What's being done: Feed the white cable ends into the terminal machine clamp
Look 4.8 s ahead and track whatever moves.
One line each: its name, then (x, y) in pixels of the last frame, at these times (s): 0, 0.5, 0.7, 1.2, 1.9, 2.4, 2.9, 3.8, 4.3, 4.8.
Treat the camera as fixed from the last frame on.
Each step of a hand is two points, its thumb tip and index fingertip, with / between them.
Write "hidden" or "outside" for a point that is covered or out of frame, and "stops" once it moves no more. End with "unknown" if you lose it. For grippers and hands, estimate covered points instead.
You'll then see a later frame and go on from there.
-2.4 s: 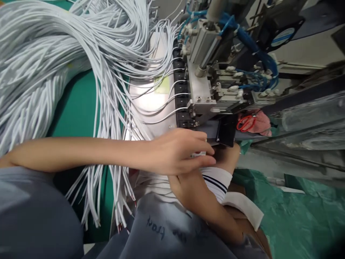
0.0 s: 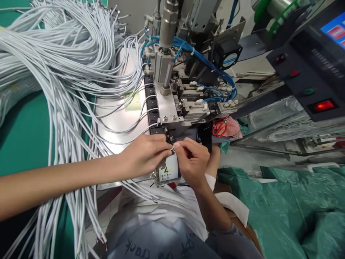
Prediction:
white cable: (172, 148) (170, 139) (171, 138) (171, 138) (171, 137) (171, 137) (171, 137) (164, 139) (162, 140) (157, 127)
left hand: (169, 148)/(167, 153) (158, 143)/(167, 138) (157, 143)/(169, 138) (156, 141)/(168, 137) (156, 140)/(169, 136) (156, 140)/(167, 138) (155, 141)/(167, 138) (146, 144)/(146, 150) (144, 144)/(145, 149) (142, 134)/(146, 137)
right hand: (176, 144)/(176, 155) (175, 135)/(176, 144) (174, 136)/(176, 143) (176, 133)/(175, 141) (175, 134)/(175, 141) (175, 133)/(175, 140) (174, 133)/(174, 141) (181, 132)/(182, 140) unknown

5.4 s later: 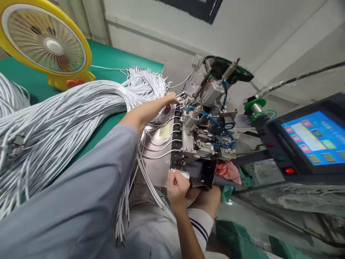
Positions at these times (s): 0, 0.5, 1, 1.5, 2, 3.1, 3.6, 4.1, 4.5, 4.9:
bunch of white cables with connectors: (171, 104) (172, 103) (168, 109) (164, 116) (165, 113) (151, 61) (155, 43) (160, 48) (191, 122) (184, 165)
right hand: (172, 172)/(173, 187) (171, 173)/(172, 187) (170, 173)/(170, 187) (169, 173)/(169, 186) (168, 173)/(167, 185) (167, 173)/(166, 185) (166, 173)/(166, 184) (167, 173)/(166, 184) (180, 174)/(174, 182) (255, 218)/(245, 201)

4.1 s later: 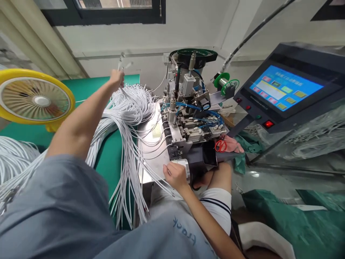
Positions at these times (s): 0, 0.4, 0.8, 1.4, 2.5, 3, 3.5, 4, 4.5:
bunch of white cables with connectors: (120, 70) (160, 117) (171, 150) (178, 151) (180, 153) stops
left hand: (139, 68)/(140, 66) (157, 119)/(150, 128) (160, 150)/(155, 157) (171, 151)/(171, 156) (174, 154)/(177, 155) (173, 155)/(175, 158) (172, 155)/(172, 159) (172, 153)/(174, 156) (173, 155)/(176, 157)
right hand: (165, 165)/(168, 175) (174, 161)/(173, 170) (206, 165)/(200, 158) (205, 153)/(201, 165) (192, 149)/(189, 162) (191, 148)/(188, 161) (189, 147)/(187, 160) (189, 153)/(185, 153) (190, 154)/(187, 152)

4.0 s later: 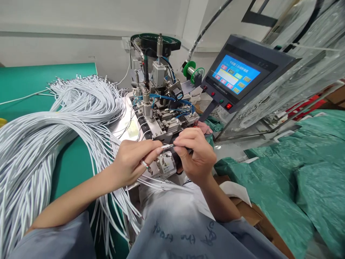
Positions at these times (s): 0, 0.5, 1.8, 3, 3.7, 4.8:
left hand: (159, 150)/(162, 152) (161, 151)/(164, 152) (163, 148)/(165, 149) (164, 144)/(164, 146) (167, 149)/(165, 149) (166, 147)/(165, 149)
right hand: (177, 145)/(174, 146) (179, 146)/(175, 144) (178, 143)/(174, 141) (182, 143)/(179, 136) (182, 141)/(179, 139) (179, 141)/(177, 141)

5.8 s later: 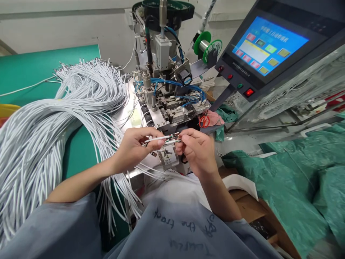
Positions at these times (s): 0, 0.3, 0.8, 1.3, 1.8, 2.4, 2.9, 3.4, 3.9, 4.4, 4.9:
bunch of white cables with connectors: (162, 139) (163, 140) (163, 142) (161, 144) (160, 139) (162, 135) (159, 138) (157, 133) stops
left hand: (167, 142)/(165, 145) (168, 144)/(165, 150) (170, 143)/(161, 154) (170, 145)/(158, 156) (167, 143)/(159, 153) (168, 137)/(162, 147) (164, 153)/(167, 140) (161, 139)/(158, 142) (160, 137)/(154, 144) stops
right hand: (182, 136)/(181, 138) (179, 138)/(179, 138) (175, 141)/(179, 138) (176, 144)/(175, 137) (175, 140)/(177, 132) (173, 142)/(170, 152) (178, 135)/(175, 150) (174, 133)/(172, 148) (174, 130)/(169, 140) (174, 132)/(168, 136) (174, 133)/(168, 135)

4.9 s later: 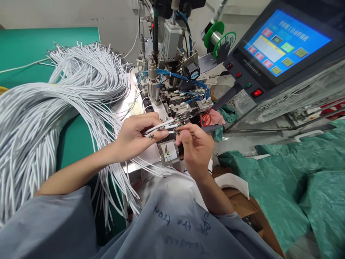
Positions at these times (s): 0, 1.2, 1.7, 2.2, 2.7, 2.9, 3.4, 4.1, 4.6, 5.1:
bunch of white cables with connectors: (163, 126) (163, 127) (166, 127) (166, 125) (166, 127) (164, 121) (144, 102) (158, 131) (157, 133) (159, 126)
left hand: (170, 132)/(163, 138) (169, 132)/(163, 138) (173, 134)/(170, 135) (170, 133)/(171, 132) (175, 138)/(169, 133) (172, 131)/(165, 130) (155, 110)/(152, 120) (163, 131)/(169, 134) (156, 130)/(170, 137) (167, 131)/(161, 138)
right hand: (184, 129)/(176, 130) (184, 129)/(177, 134) (187, 127)/(179, 133) (193, 130)/(192, 126) (177, 128)/(180, 131) (179, 128)/(182, 129) (183, 132)/(186, 132) (180, 128)/(176, 126) (178, 125)/(175, 124) (180, 126)/(177, 127)

